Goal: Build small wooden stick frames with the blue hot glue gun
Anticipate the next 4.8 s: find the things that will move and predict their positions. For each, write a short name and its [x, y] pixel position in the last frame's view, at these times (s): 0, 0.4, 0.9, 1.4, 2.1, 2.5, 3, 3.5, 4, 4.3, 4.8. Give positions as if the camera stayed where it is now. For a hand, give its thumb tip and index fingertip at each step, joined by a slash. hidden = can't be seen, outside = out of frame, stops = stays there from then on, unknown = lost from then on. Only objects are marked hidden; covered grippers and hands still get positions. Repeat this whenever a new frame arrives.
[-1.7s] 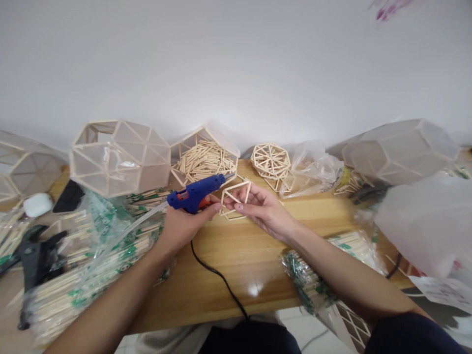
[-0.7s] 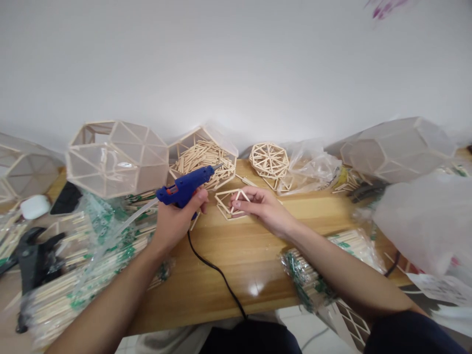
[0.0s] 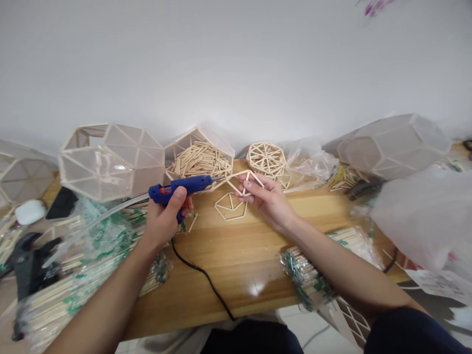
left hand: [187, 187]/[190, 202] [189, 187]/[191, 202] [189, 188]/[188, 204] [189, 188]/[185, 207] [190, 189]/[184, 210] [192, 190]/[184, 212] [191, 190]/[183, 211] [191, 189]/[184, 210] [190, 189]/[188, 206] [192, 189]/[190, 208] [192, 191]/[191, 212]
right hand: [243, 184]/[240, 178] [243, 183]/[239, 179] [244, 183]/[240, 179] [244, 184]/[240, 179] [244, 184]/[239, 179] [244, 184]/[239, 179] [244, 184]/[239, 179] [243, 185]/[239, 180] [240, 194]/[240, 185] [235, 204]/[244, 194] [234, 203]/[245, 194]

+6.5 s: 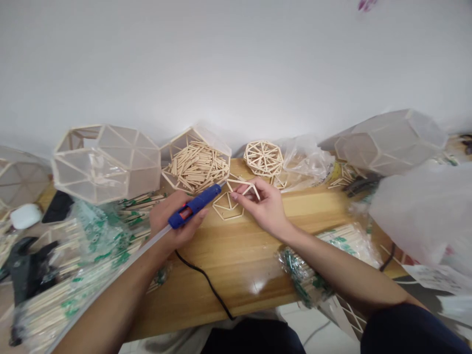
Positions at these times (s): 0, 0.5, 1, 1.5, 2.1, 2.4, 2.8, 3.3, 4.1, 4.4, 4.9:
blue hot glue gun: [195, 206] [194, 205] [184, 201] [184, 198] [176, 196] [172, 190] [190, 192] [199, 197] [188, 190] [190, 191] [172, 185]
diamond-shaped wooden stick frame: [243, 191] [242, 191] [240, 193] [240, 194] [241, 190] [238, 195] [229, 209] [228, 214] [225, 205] [224, 204] [230, 203]
left hand: [206, 207]/[199, 211] [206, 208]/[196, 215] [192, 201]/[197, 206] [193, 195]/[198, 212] [183, 195]/[193, 208] [196, 191]/[194, 198] [216, 201]/[206, 204] [223, 212]/[209, 211] [213, 207]/[202, 204] [214, 209]/[203, 205] [182, 180]/[191, 193]
right hand: [228, 196]/[239, 195] [228, 198]/[239, 196] [230, 203]/[241, 196] [229, 205]/[244, 199] [229, 202]/[239, 194] [226, 204]/[236, 199] [233, 209]/[225, 216] [227, 218]/[218, 223] [222, 228]/[224, 199] [226, 200]/[226, 190] [223, 207]/[223, 201]

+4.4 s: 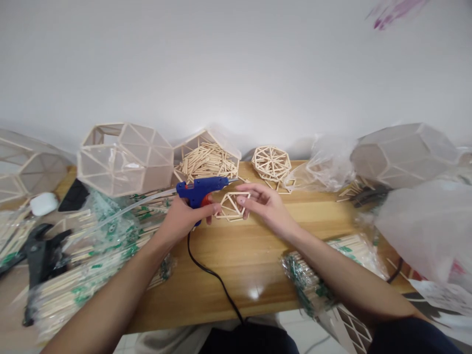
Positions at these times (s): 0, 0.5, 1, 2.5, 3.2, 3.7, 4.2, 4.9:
blue hot glue gun: [201, 190] [184, 183] [209, 205] stops
diamond-shaped wooden stick frame: [232, 205] [238, 205] [250, 191] [253, 192] stops
left hand: [223, 209]/[212, 205] [195, 179]/[201, 192] [217, 210]/[211, 215] stops
right hand: [235, 201]/[234, 192] [232, 207]/[231, 202] [245, 190]/[246, 183] [250, 189]/[248, 184] [250, 189]/[248, 185] [251, 188]/[248, 184] stops

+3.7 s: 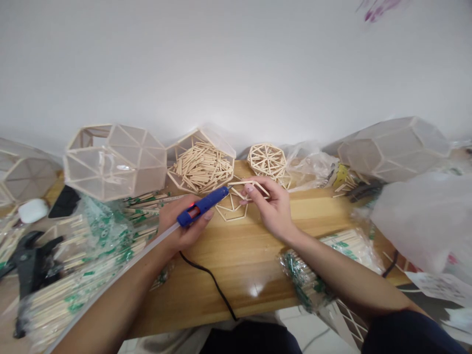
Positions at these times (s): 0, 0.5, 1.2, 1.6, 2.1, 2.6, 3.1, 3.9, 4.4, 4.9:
blue hot glue gun: [202, 206] [200, 206] [201, 208] [200, 208] [198, 207] [194, 207] [198, 211] [197, 212] [190, 206] [191, 192]
diamond-shaped wooden stick frame: [249, 191] [249, 189] [250, 189] [250, 189] [248, 189] [247, 191] [247, 191] [247, 192] [246, 192] [235, 201]
right hand: [246, 187]/[243, 184] [247, 185]/[246, 182] [247, 184]/[245, 183] [249, 180]/[247, 182] [247, 182]/[245, 184] [246, 183]/[245, 185] [246, 183]/[245, 185] [246, 183]/[244, 186] [245, 183]/[243, 186] [235, 196]/[234, 191]

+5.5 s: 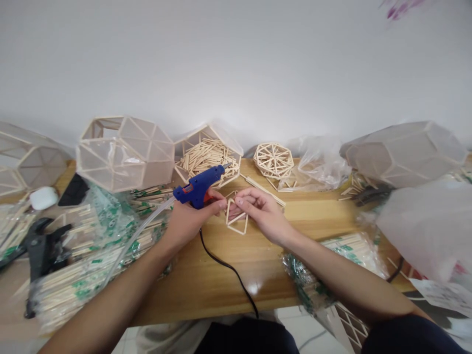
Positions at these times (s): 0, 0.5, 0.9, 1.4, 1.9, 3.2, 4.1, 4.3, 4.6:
blue hot glue gun: [198, 187] [198, 185] [190, 183] [187, 183] [189, 184] [198, 190] stops
diamond-shaped wooden stick frame: [237, 213] [224, 223] [222, 224] [223, 231] [225, 232] [231, 210] stops
left hand: [227, 201]/[217, 199] [226, 195]/[214, 194] [221, 189]/[206, 191] [216, 188]/[203, 191] [217, 188]/[203, 193] [224, 198]/[215, 199] stops
right hand: [235, 201]/[235, 202] [222, 226]/[226, 208] [223, 219]/[222, 219] [226, 220]/[227, 225] [225, 220]/[225, 225] [234, 202]/[232, 202] stops

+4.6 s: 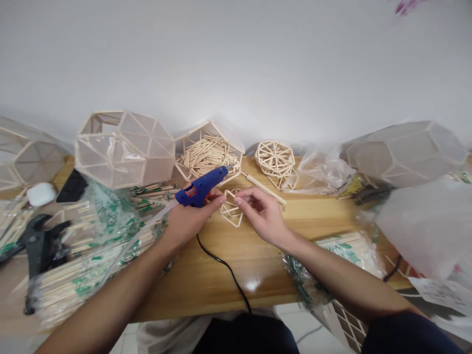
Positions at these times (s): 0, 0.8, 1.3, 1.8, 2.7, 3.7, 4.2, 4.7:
blue hot glue gun: [201, 188] [197, 185] [190, 183] [190, 184] [199, 192] [199, 194] [197, 193] [201, 196]
diamond-shaped wooden stick frame: [232, 208] [230, 206] [228, 202] [229, 201] [239, 197] [242, 197] stops
left hand: [225, 194]/[218, 196] [222, 194]/[212, 195] [217, 189]/[207, 190] [217, 190]/[206, 191] [213, 193]/[215, 208] [211, 197]/[211, 205] [210, 194]/[211, 202] [214, 199]/[214, 206]
right hand: [234, 199]/[234, 199] [234, 195]/[233, 202] [231, 203]/[234, 203] [233, 202]/[234, 201] [242, 191]/[238, 195] [242, 189]/[238, 189] stops

